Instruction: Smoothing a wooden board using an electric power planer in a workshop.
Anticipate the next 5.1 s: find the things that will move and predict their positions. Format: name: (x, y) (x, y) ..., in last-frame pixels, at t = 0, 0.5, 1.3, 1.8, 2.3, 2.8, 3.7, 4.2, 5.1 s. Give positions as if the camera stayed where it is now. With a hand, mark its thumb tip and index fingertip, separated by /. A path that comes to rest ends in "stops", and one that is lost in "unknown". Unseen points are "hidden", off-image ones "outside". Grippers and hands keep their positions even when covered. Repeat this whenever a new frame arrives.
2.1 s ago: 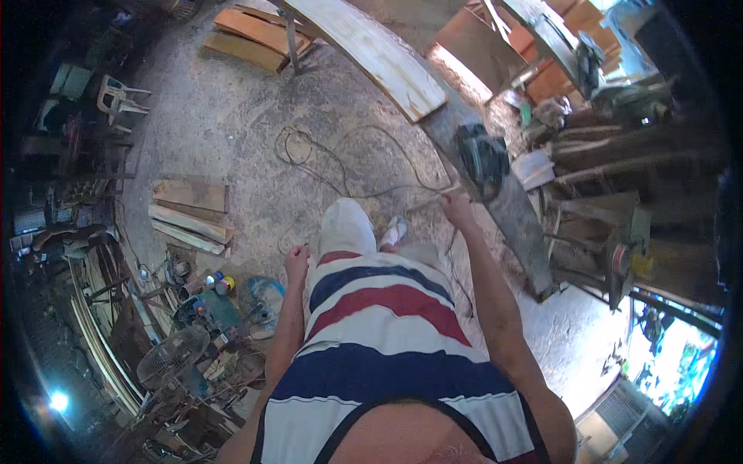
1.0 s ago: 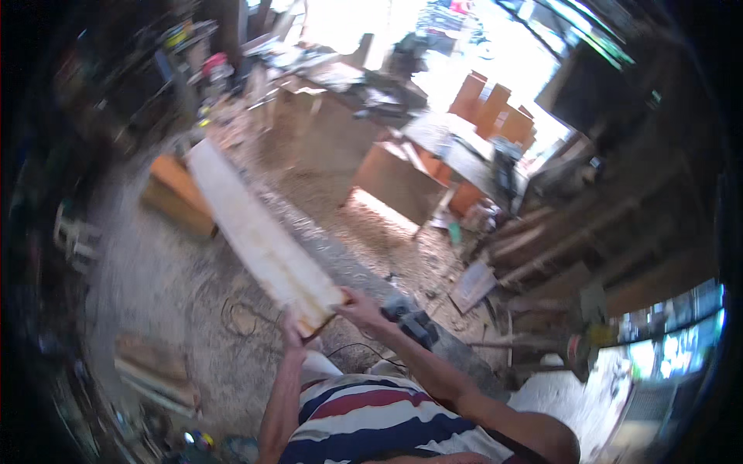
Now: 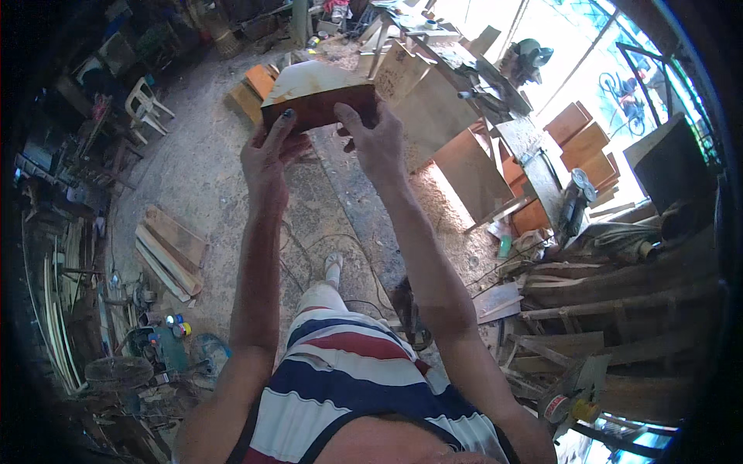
long pale wooden board: (316, 88) (309, 86) (330, 133) (340, 183) (344, 198) (344, 198) (344, 198) (344, 198) (342, 187)
electric power planer: (406, 309) (406, 309) (406, 309) (426, 301) (421, 301) (381, 244) (372, 255) (346, 174) (436, 328)
black power cord: (365, 304) (365, 304) (365, 304) (365, 304) (365, 304) (389, 326) (337, 291) (344, 254) (386, 316)
left hand: (288, 117)/(286, 110) (281, 111)/(281, 108) (311, 183)/(325, 181) (344, 246)/(351, 254) (346, 279)/(347, 285) (392, 349)/(391, 345) (316, 270)/(315, 265) (308, 265)/(310, 274) (355, 265)/(351, 264)
right hand: (339, 109)/(351, 97) (335, 101)/(351, 90) (373, 199)/(383, 167) (422, 322)/(440, 307) (417, 306)/(428, 291) (380, 254)/(386, 238) (371, 269)/(377, 249) (342, 173)/(351, 165) (430, 314)/(438, 303)

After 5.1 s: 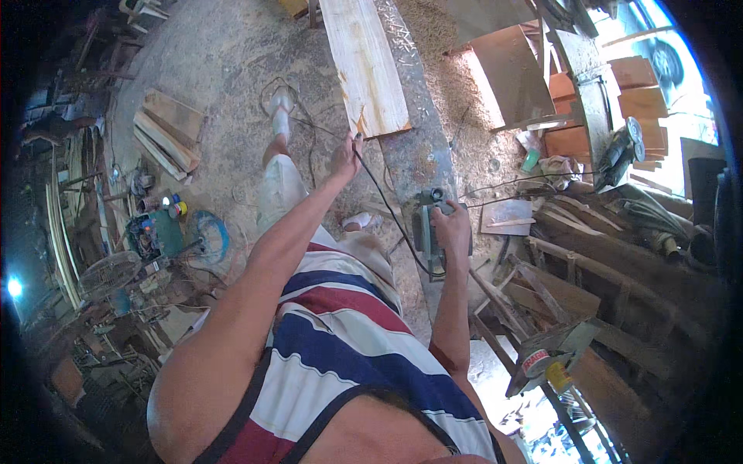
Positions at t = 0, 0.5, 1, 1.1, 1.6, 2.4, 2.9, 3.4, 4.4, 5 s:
electric power planer: (441, 230) (382, 166) (344, 62) (335, 33) (392, 125) outside outside outside (372, 99) (362, 65)
black power cord: (385, 203) (315, 198) (293, 131) (280, 108) (281, 104) (307, 57) outside outside (279, 86) (297, 78)
left hand: (360, 138)/(356, 136) (263, 162)/(264, 156) (250, 134)/(262, 141) (244, 120)/(258, 126) (261, 113)/(267, 105) (253, 83)/(261, 94) (249, 41)/(260, 55) (252, 31)/(262, 45) (237, 83)/(241, 81) (243, 87)/(244, 98)
right hand: (437, 211)/(449, 201) (382, 177)/(394, 157) (344, 77)/(357, 61) (338, 47)/(351, 35) (389, 132)/(403, 116) (365, 10)/(377, 5) outside outside (364, 103)/(380, 86) (353, 80)/(368, 66)

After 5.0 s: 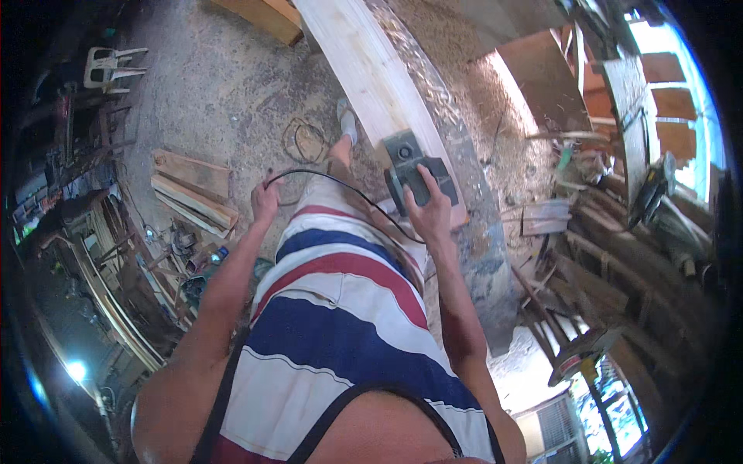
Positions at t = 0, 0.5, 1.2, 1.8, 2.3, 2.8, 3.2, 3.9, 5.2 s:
electric power planer: (417, 177) (345, 24) outside (415, 200) (414, 200) (338, 55) outside outside (419, 213)
black power cord: (342, 184) (298, 111) (257, 38) (321, 202) (336, 197) (285, 137) (252, 78) (238, 80) (471, 323)
left hand: (275, 179)/(280, 187) (259, 185)/(274, 195) (242, 137)/(259, 141) (267, 177)/(269, 174) (280, 184)/(285, 185) (262, 201)/(276, 207) (245, 166)/(263, 170) (245, 165)/(253, 171) (400, 197)/(394, 183)
right hand: (408, 189)/(420, 165) (335, 16)/(349, 6) outside (410, 217)/(422, 191) (406, 215)/(417, 190) (326, 51)/(339, 35) outside outside (367, 200)/(372, 195)

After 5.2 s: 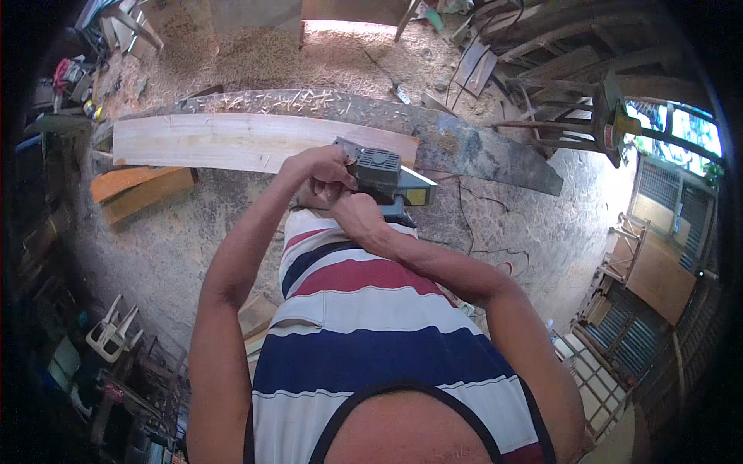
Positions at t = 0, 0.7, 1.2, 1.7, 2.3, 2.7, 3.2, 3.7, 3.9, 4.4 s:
long pale wooden board: (255, 142) (255, 142) (293, 149) (275, 141) (275, 141) (305, 149) (287, 171) (189, 215) (179, 219) (169, 213)
electric power planer: (381, 177) (397, 156) (446, 164) (363, 137) (405, 116) (518, 165) (514, 164) (505, 155) stops
black power cord: (462, 215) (462, 215) (406, 190) (322, 197) (383, 194) (448, 192) (457, 191) (380, 274) stops
left hand: (356, 185)/(345, 181) (365, 146)/(351, 146) (320, 179)/(292, 183) (417, 199)/(413, 186) (369, 213)/(360, 208) (341, 166)/(348, 158) (332, 203)/(337, 180) (228, 355)/(200, 267) (227, 358)/(198, 267) (222, 357)/(194, 275)
right hand: (344, 211)/(343, 203) (375, 191)/(367, 166) (454, 180)/(447, 155) (378, 151)/(361, 129) (405, 116)/(405, 99) (512, 158)/(513, 147) (503, 150)/(504, 147) (492, 148)/(496, 141) stops

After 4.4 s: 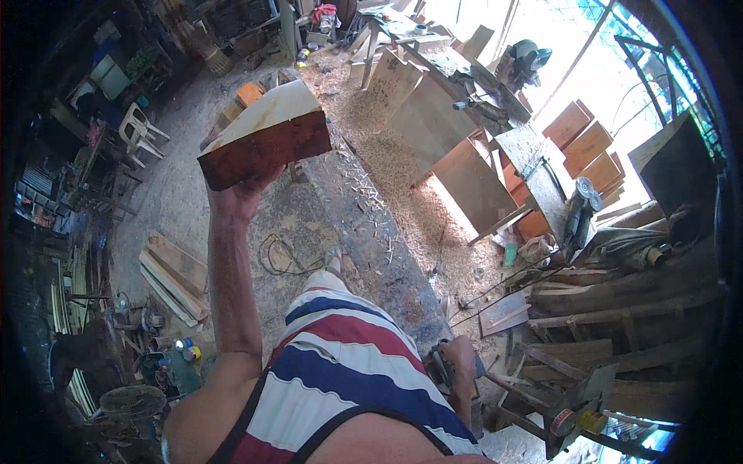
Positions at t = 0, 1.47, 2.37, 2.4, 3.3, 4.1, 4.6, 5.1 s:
long pale wooden board: (267, 119) (343, 216) stops
electric power planer: (447, 367) (398, 322) (334, 154) (331, 148) (370, 278) (360, 225) (362, 222) (323, 129)
black power cord: (282, 260) (369, 354) (333, 221) (330, 217) (304, 295) (291, 273) (306, 269) (297, 207)
left hand: (211, 140)/(247, 127) (376, 346)/(377, 340) (312, 252)/(307, 262) (308, 251)/(303, 260) (261, 274)/(262, 286) (247, 262)/(248, 272) (251, 258)/(254, 271) (248, 224)/(253, 238)
right hand: (446, 349)/(452, 350) (389, 310)/(398, 293) (315, 126)/(326, 123) (312, 119)/(323, 116) (344, 243)/(352, 225) (333, 185)/(343, 173) (337, 186)/(345, 175) (302, 97)/(310, 96)

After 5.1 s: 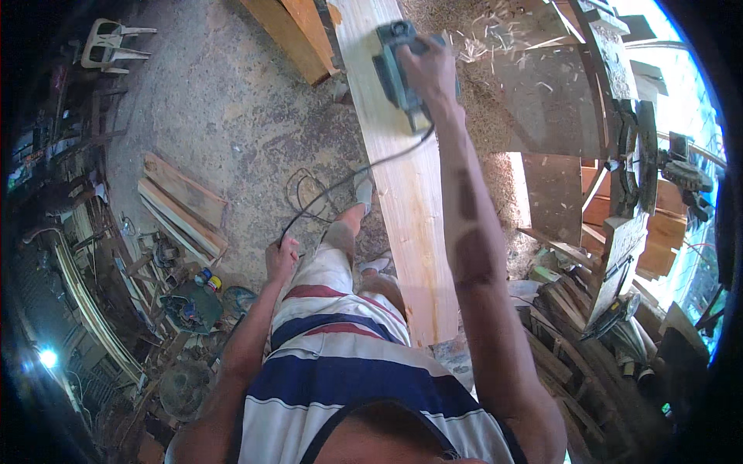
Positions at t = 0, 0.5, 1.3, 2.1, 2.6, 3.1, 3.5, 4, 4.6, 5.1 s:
long pale wooden board: (406, 174) (406, 174) (406, 174) (406, 174) (387, 187) (379, 174) (378, 169) (368, 178) (386, 168) (402, 161)
electric power planer: (406, 67) (408, 126) (385, 80) (457, 376) (459, 361) stops
black power cord: (348, 176) (310, 221) (331, 168) (409, 366) (424, 371) (340, 307) stops
left hand: (288, 233)/(296, 246) (275, 244)/(283, 253) (277, 228)/(286, 240) (393, 267)/(371, 246) (413, 278)/(415, 265) (403, 260)/(401, 246) (398, 269)/(402, 259) (368, 292)/(371, 283) (386, 278)/(398, 272) (447, 259)/(407, 235)
right hand: (402, 47)/(413, 40) (403, 112)/(412, 104) (374, 58)/(384, 54) (460, 372)/(470, 363) (456, 376)/(470, 365) (455, 350)/(465, 347) (418, 307)/(425, 307) (381, 326)/(394, 323) (407, 347)/(422, 339) (434, 329)/(452, 318)

